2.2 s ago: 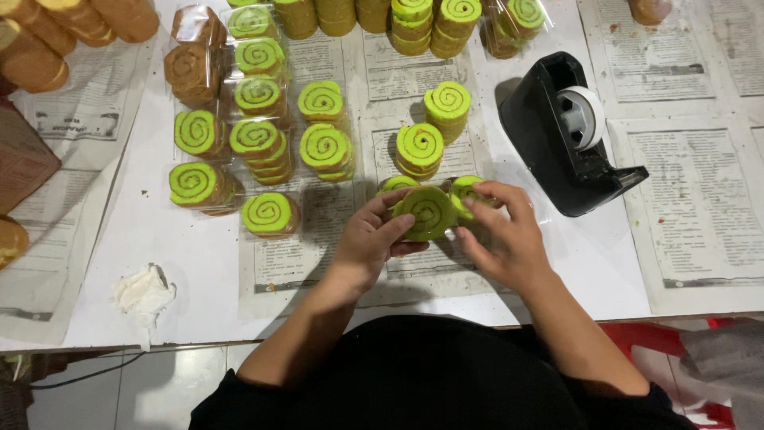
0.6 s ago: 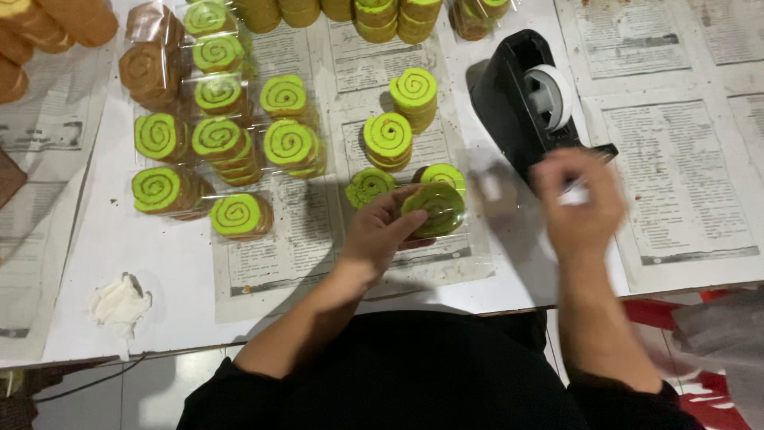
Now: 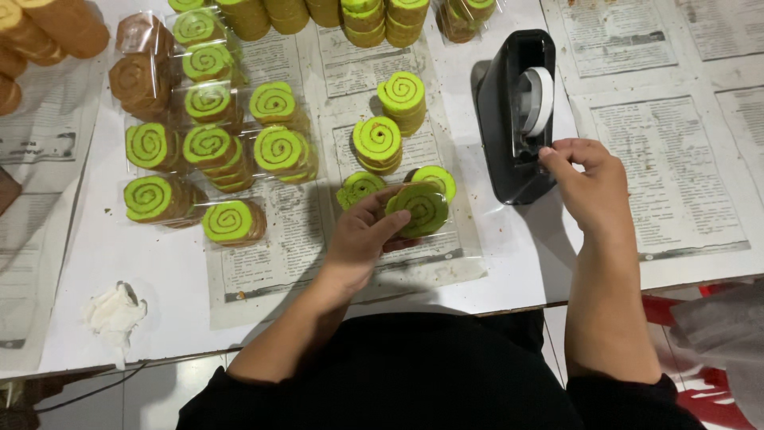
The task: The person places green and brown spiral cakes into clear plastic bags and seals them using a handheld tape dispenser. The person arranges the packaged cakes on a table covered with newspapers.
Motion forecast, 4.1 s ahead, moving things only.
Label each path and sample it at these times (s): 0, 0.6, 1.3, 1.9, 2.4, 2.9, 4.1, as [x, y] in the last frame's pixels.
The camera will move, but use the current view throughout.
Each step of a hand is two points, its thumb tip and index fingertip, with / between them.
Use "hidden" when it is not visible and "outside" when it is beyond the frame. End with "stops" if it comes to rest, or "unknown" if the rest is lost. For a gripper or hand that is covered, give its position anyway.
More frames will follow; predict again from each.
green spiral cake slice in clear bag: [418, 209] [409, 208] [408, 211] [393, 213] [355, 267] [364, 266] [364, 266]
left hand: [406, 213]/[409, 190] [396, 211]/[402, 189] [392, 215]/[391, 187] [385, 228]/[382, 198] [302, 233]/[307, 215] [295, 232]/[301, 210] [361, 214]/[380, 197]
right hand: [545, 152]/[545, 168] [553, 178]/[552, 188] [441, 221]/[438, 216] [391, 208]/[420, 153] [351, 263]/[350, 237] [389, 233]/[392, 228] [381, 250]/[383, 220]

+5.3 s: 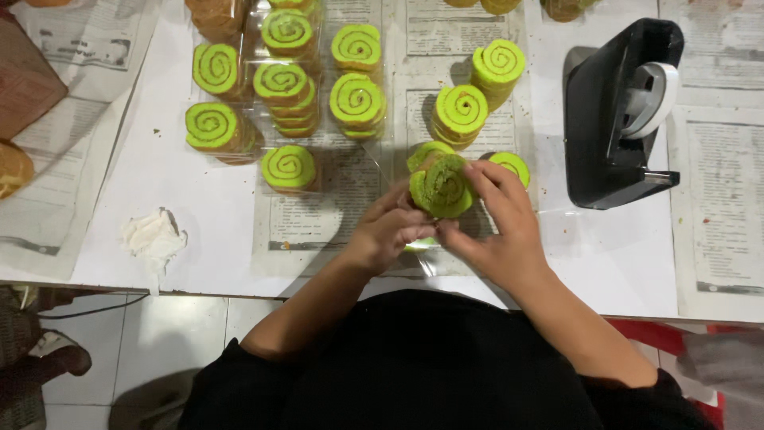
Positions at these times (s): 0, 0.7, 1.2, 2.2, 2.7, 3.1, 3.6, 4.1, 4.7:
green spiral cake slice: [443, 185] [447, 217] [438, 218] [429, 200] [435, 197] [442, 201] [498, 204] [519, 204] [516, 204]
clear plastic bag: [432, 221] [438, 203] [431, 219] [423, 200] [430, 198] [439, 200] [504, 204] [529, 204] [524, 204]
left hand: [414, 213]/[428, 178] [427, 217]/[451, 207] [409, 206]/[444, 201] [420, 206]/[427, 191] [426, 222]/[420, 170] [433, 204]/[428, 181] [490, 199]/[497, 187] [515, 201]/[516, 190] [511, 200]/[512, 187]
right hand: [436, 213]/[467, 167] [466, 162]/[458, 153] [466, 215]/[440, 209] [442, 210]/[451, 207] [454, 206]/[487, 182] [457, 201]/[480, 167] [681, 164]/[681, 166] [668, 157]/[665, 175] [661, 193]/[655, 203]

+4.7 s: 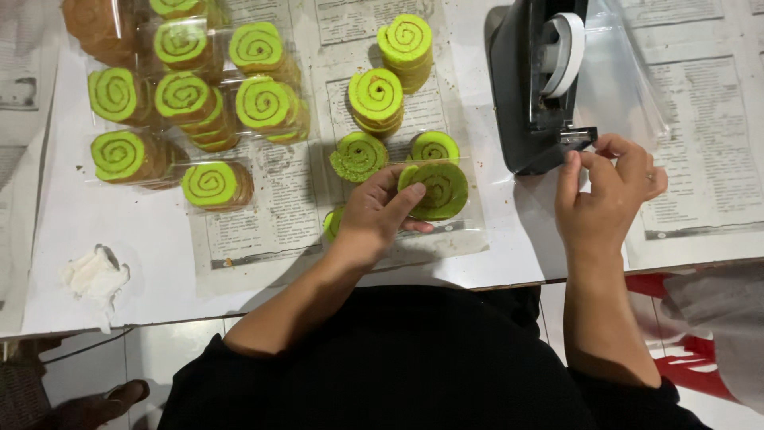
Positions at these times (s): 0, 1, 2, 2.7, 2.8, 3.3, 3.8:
green spiral cake slice in clear bag: [334, 222] [334, 222] [334, 222] [334, 222] [334, 222] [304, 226] [161, 186]
green spiral cake slice: [432, 189] [366, 209] [292, 229] [169, 185] [161, 189] [161, 189] hidden
clear plastic bag: [433, 189] [366, 207] [292, 228] [170, 187] [163, 192] [163, 192] hidden
left hand: [421, 187]/[427, 171] [371, 204]/[371, 185] [294, 230]/[289, 198] [122, 222]/[104, 206] [124, 222]/[108, 207] [130, 218]/[119, 198] [95, 237]/[86, 214]
right hand: [578, 153]/[574, 164] [368, 196]/[369, 187] [319, 210]/[315, 185] [191, 181]/[202, 158] [204, 189]/[199, 177] [290, 258]/[283, 206] [162, 219]/[105, 140]

